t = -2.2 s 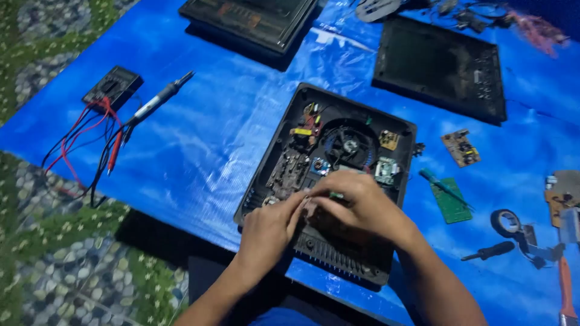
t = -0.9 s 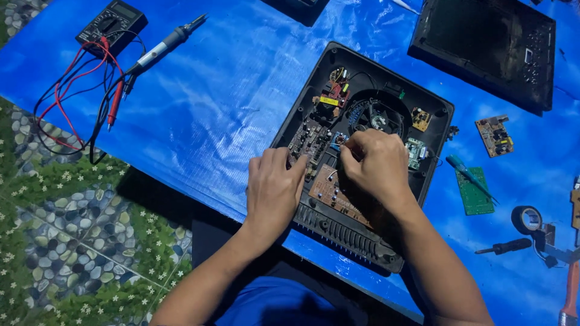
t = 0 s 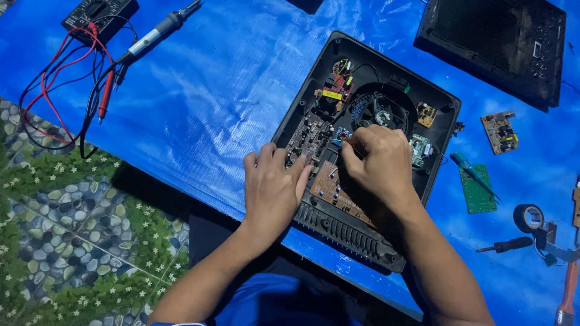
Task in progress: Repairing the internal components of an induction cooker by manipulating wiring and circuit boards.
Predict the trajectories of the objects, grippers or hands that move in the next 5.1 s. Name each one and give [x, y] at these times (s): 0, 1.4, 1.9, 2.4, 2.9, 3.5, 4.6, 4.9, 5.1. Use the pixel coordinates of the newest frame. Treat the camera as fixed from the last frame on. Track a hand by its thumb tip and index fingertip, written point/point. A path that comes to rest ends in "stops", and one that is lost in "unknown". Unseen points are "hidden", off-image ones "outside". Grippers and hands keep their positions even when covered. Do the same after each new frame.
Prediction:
right hand: [349, 142]/[352, 146] [348, 148]/[353, 152] [349, 146]/[352, 150] [348, 144]/[354, 149] [343, 145]/[350, 149] [339, 145]/[347, 149] [340, 147]/[336, 141] stops

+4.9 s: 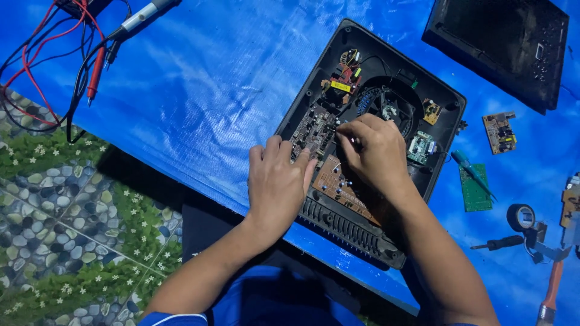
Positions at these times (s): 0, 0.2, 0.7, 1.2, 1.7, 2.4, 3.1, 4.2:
short white wire: hidden hidden [343, 127] [342, 129] [340, 129] [341, 129] [373, 149] [373, 149]
left hand: [316, 157]/[307, 151] [316, 157]/[307, 152] [316, 156]/[307, 150] [316, 156]/[307, 152] [316, 157]/[307, 152] [316, 159]/[307, 152] [223, 145]/[220, 124] [210, 143]/[223, 142]
right hand: [344, 136]/[340, 131] [344, 137]/[341, 131] [349, 129]/[348, 119] [350, 129]/[347, 125] [347, 130]/[347, 127] [346, 130]/[347, 124] [511, 115]/[523, 97] outside

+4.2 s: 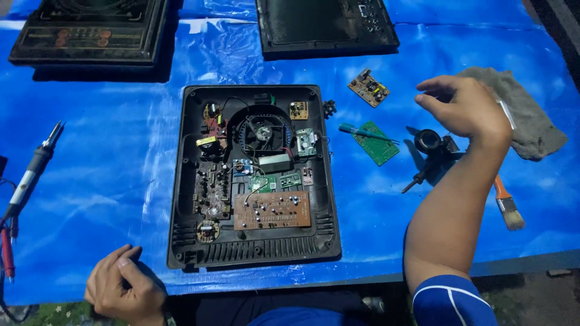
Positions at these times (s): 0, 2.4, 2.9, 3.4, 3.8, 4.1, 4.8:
long thin grey wire: hidden hidden hidden [432, 134] [438, 125] [423, 120] hidden
small aluminium heat sink: [449, 147] [460, 96] [447, 94] [443, 96] [443, 96] [443, 96] [411, 131]
roll of black electrical tape: [428, 140] [428, 140] [428, 140] [428, 140] [428, 140] [410, 129] [411, 146]
right hand: [423, 101]/[426, 87] [444, 107]/[462, 91] [442, 92]/[452, 85] [461, 98]/[469, 86] [440, 133]/[445, 134] [424, 123]/[430, 124] [420, 112]/[425, 105]

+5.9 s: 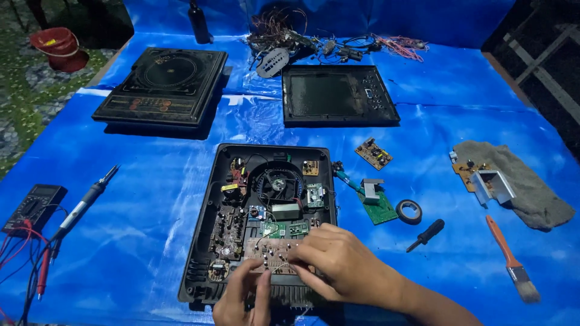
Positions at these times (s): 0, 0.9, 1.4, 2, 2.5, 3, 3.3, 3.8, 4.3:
long thin grey wire: [279, 264] [284, 253] [279, 250] [280, 244] [308, 247] [267, 246] [267, 261] [267, 286] hidden
left hand: [268, 278]/[262, 266] [242, 289]/[246, 306] [221, 291]/[226, 306] [229, 295]/[224, 310] [230, 307]/[232, 314] [197, 293]/[196, 287] [244, 292]/[240, 261] [252, 290]/[259, 298] [212, 297]/[215, 294]
right hand: [295, 266]/[294, 260] [328, 238]/[326, 234] [337, 227]/[338, 224] [336, 213]/[335, 206] [350, 212]/[354, 203] [332, 226]/[332, 218] [295, 254]/[296, 249] [284, 285]/[280, 279] [282, 260]/[280, 259]

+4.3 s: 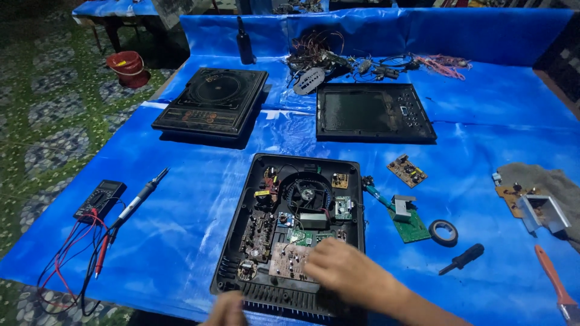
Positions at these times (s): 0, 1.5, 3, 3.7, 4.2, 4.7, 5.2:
long thin grey wire: hidden [298, 272] [315, 271] [343, 197] [332, 180] [314, 194] [316, 166]
left hand: [239, 303]/[242, 301] [260, 313]/[268, 323] outside [277, 312]/[280, 307] [251, 283]/[250, 276] [309, 205]/[310, 193] [302, 173]/[307, 168]
right hand: [309, 273]/[307, 271] [349, 250]/[340, 234] [331, 282]/[329, 280] [363, 199]/[359, 190] [341, 178]/[341, 173] [324, 192]/[315, 189] [349, 180]/[344, 168]

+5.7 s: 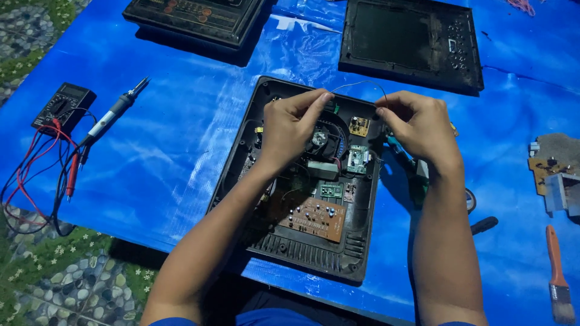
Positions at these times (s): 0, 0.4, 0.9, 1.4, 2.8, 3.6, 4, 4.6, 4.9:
long thin grey wire: [359, 83] [354, 90] [365, 86] [360, 90] [359, 93] [356, 98] [354, 101] stops
roll of black electrical tape: [469, 200] [469, 200] [469, 200] [469, 200] [469, 200] [469, 200] [459, 198] [454, 197] [454, 197]
left hand: [325, 96]/[333, 89] [320, 106]/[323, 102] [339, 103]/[339, 101] [333, 111]/[334, 109] [332, 113]/[334, 109] [334, 121]/[335, 118] [334, 125]/[335, 122] stops
right hand: [384, 114]/[379, 107] [382, 112]/[375, 102] [387, 110]/[383, 101] [387, 110]/[381, 101] [388, 110]/[382, 102] [387, 107]/[380, 102] [378, 109]/[371, 103] [372, 112]/[366, 106] [373, 107]/[368, 102]

